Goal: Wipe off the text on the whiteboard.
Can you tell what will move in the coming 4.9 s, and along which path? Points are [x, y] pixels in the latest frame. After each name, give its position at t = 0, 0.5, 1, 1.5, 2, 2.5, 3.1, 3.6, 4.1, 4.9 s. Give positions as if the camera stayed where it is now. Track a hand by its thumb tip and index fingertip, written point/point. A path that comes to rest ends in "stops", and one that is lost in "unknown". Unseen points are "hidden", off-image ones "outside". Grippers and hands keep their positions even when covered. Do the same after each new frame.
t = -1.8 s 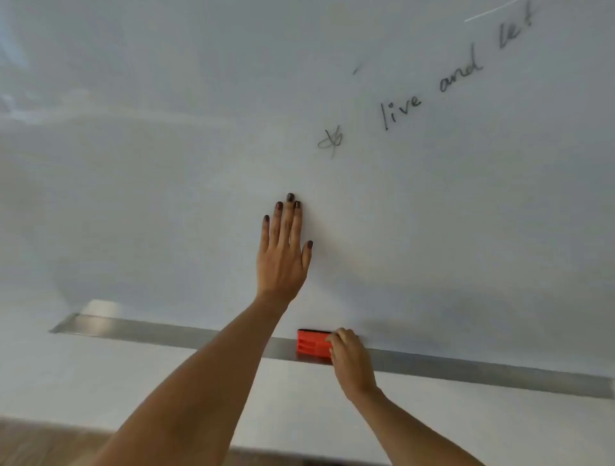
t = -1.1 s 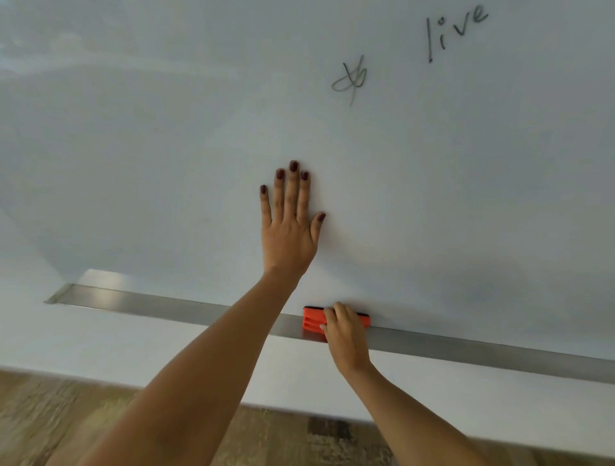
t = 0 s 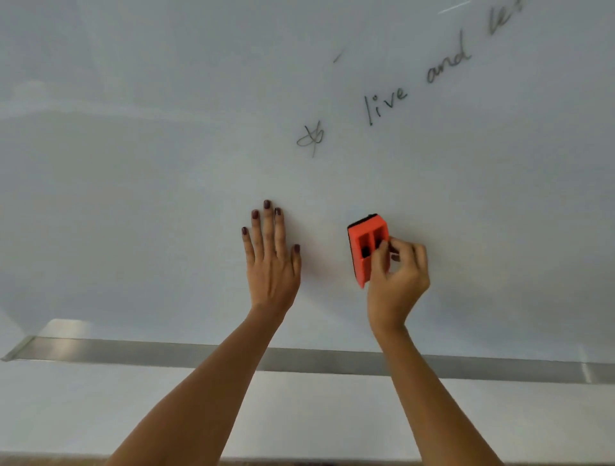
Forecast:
red whiteboard eraser: [374, 256] [380, 193] [333, 204] [335, 167] [320, 176] [308, 177] [414, 142] [366, 154] [442, 108] [433, 108]
left hand: [290, 242]/[271, 208] [274, 176]/[246, 137] [274, 176]/[244, 139] [271, 178]/[244, 141] [271, 179]/[244, 142] [271, 179]/[244, 142] [270, 180]/[246, 142] [283, 131]/[256, 84] [288, 131]/[257, 88] [287, 135]/[258, 90]
right hand: [389, 243]/[386, 242] [392, 181]/[393, 171] [325, 211]/[334, 176] [325, 169]/[337, 136] [313, 178]/[321, 144] [300, 177]/[303, 144] [390, 143]/[431, 99] [359, 160]/[359, 115] [420, 113]/[459, 61] [421, 122]/[431, 61]

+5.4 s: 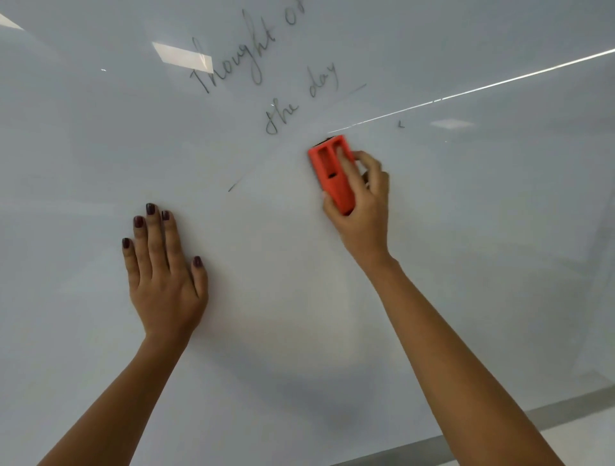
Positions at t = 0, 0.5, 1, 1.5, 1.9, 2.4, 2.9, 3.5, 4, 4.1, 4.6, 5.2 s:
red whiteboard eraser: [340, 184] [372, 158] [362, 141] [236, 226] [337, 117] [318, 132] [262, 160] [336, 126] [328, 82] [343, 47] [187, 127] [249, 88]
left hand: [185, 252]/[153, 214] [185, 252]/[155, 214] [184, 254]/[156, 215] [185, 254]/[155, 215] [184, 255]/[156, 216] [184, 255]/[155, 216] [170, 250]/[130, 207] [150, 172]/[118, 122] [151, 173]/[120, 123] stops
right hand: [328, 191]/[345, 150] [355, 160]/[386, 130] [346, 137]/[379, 110] [233, 234]/[228, 191] [317, 115]/[350, 84] [299, 141]/[324, 99] [252, 173]/[249, 123] [320, 134]/[333, 89] [309, 86]/[328, 40] [325, 38]/outside [175, 144]/[156, 87] [233, 102]/[231, 43]

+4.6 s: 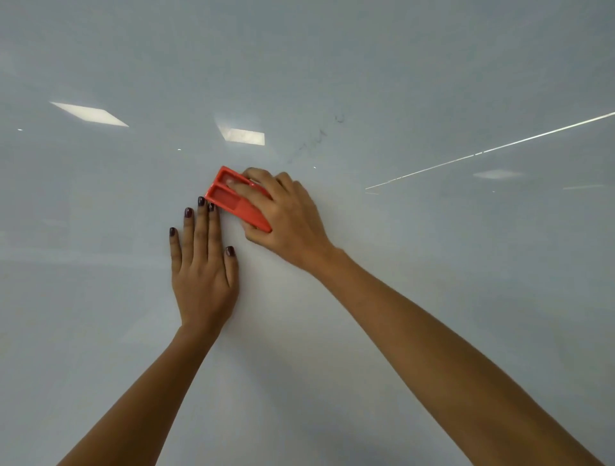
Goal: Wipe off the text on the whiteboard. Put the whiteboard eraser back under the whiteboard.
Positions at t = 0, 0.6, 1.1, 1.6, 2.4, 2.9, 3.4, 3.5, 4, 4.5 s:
red whiteboard eraser: [255, 207] [306, 173] [339, 125] [339, 188] [423, 146] [238, 225] [268, 268] [257, 310] outside outside
left hand: [222, 244]/[203, 208] [221, 246]/[205, 208] [219, 246]/[191, 210] [214, 248]/[187, 216] [211, 251]/[185, 216] [203, 257]/[187, 219] [189, 286]/[181, 251] [188, 288]/[181, 252] [213, 352]/[200, 306] [223, 461]/[225, 402]
right hand: [244, 221]/[235, 179] [293, 185]/[293, 142] [321, 128]/[340, 92] [326, 195]/[334, 157] [411, 137]/[441, 113] [231, 236]/[227, 194] [262, 273]/[260, 241] [249, 315]/[243, 284] outside outside

